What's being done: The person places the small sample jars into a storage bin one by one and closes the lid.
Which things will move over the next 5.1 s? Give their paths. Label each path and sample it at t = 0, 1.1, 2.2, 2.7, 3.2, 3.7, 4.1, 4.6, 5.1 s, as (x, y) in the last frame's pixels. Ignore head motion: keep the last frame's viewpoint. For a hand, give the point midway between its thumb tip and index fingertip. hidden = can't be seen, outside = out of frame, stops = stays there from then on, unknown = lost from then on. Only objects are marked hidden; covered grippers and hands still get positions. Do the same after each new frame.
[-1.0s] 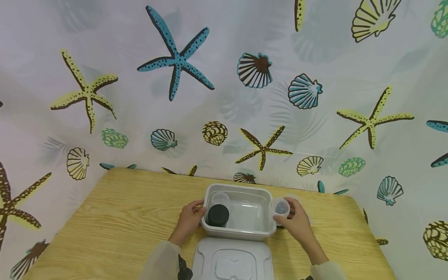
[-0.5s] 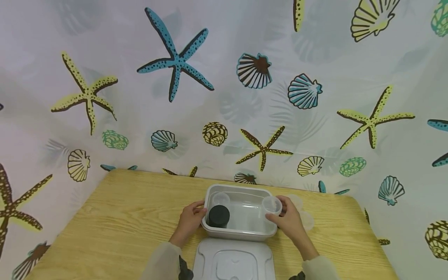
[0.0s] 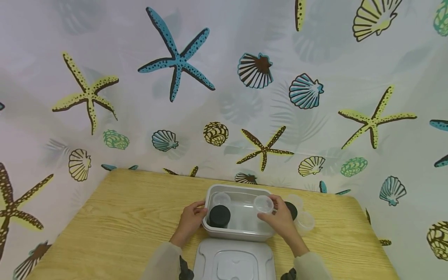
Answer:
small clear plastic jar: (263, 206) (247, 204) (241, 203) stops
right hand: (247, 199) (233, 196) (227, 197) (227, 197) (226, 198) (228, 198) (233, 198) (238, 197) (248, 197)

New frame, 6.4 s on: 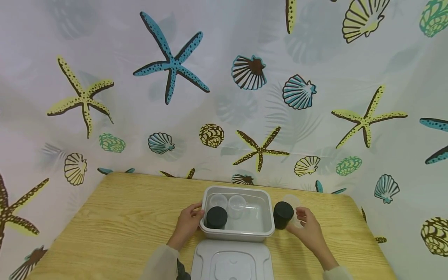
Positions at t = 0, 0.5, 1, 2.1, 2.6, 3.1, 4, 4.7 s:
right hand: (273, 209) (277, 210) (282, 210) stops

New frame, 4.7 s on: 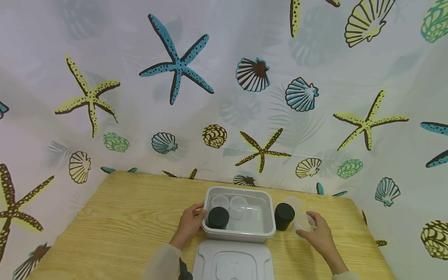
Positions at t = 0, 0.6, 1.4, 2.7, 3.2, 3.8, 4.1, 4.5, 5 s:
small clear plastic jar: (303, 224) (301, 222) (291, 218) (270, 210) (266, 211) (258, 213) (256, 213) (251, 215) (244, 217)
right hand: (282, 213) (280, 211) (272, 206) (252, 201) (247, 202) (241, 204) (238, 205) (234, 207) (229, 208)

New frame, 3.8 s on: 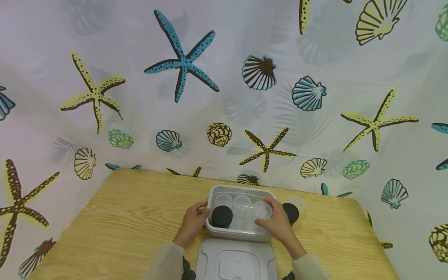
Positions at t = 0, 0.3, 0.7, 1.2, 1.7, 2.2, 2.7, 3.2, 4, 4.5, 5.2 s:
small clear plastic jar: (262, 212) (259, 213) (254, 214) (248, 217) (245, 217) stops
right hand: (245, 203) (242, 204) (237, 206) (233, 207) (229, 209) (228, 210) (228, 210) (230, 209) (242, 204) (251, 204) (264, 202)

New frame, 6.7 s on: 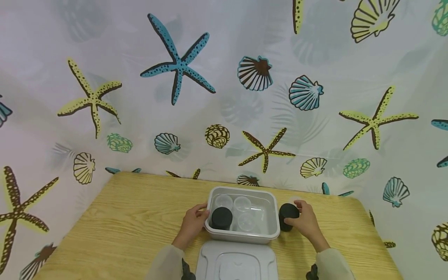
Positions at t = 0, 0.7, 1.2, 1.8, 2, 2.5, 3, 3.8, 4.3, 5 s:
small black jar: (288, 216) (287, 216) (286, 216) (288, 214) (289, 213) (291, 208) (289, 203) (281, 197) (272, 198) (265, 201)
right hand: (272, 204) (270, 205) (269, 205) (272, 203) (272, 201) (275, 197) (273, 192) (265, 187) (256, 187) (250, 191)

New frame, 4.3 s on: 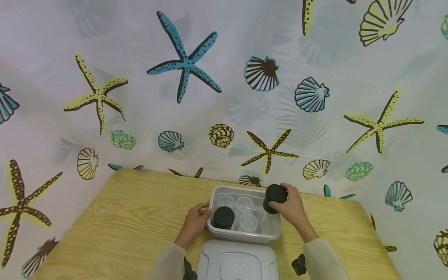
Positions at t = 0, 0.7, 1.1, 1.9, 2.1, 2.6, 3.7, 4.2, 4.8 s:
small black jar: (275, 198) (268, 201) (265, 204) (262, 205) stops
right hand: (259, 188) (252, 191) (250, 193) (246, 195) (245, 196) (246, 197) (267, 194) (278, 196) (283, 198)

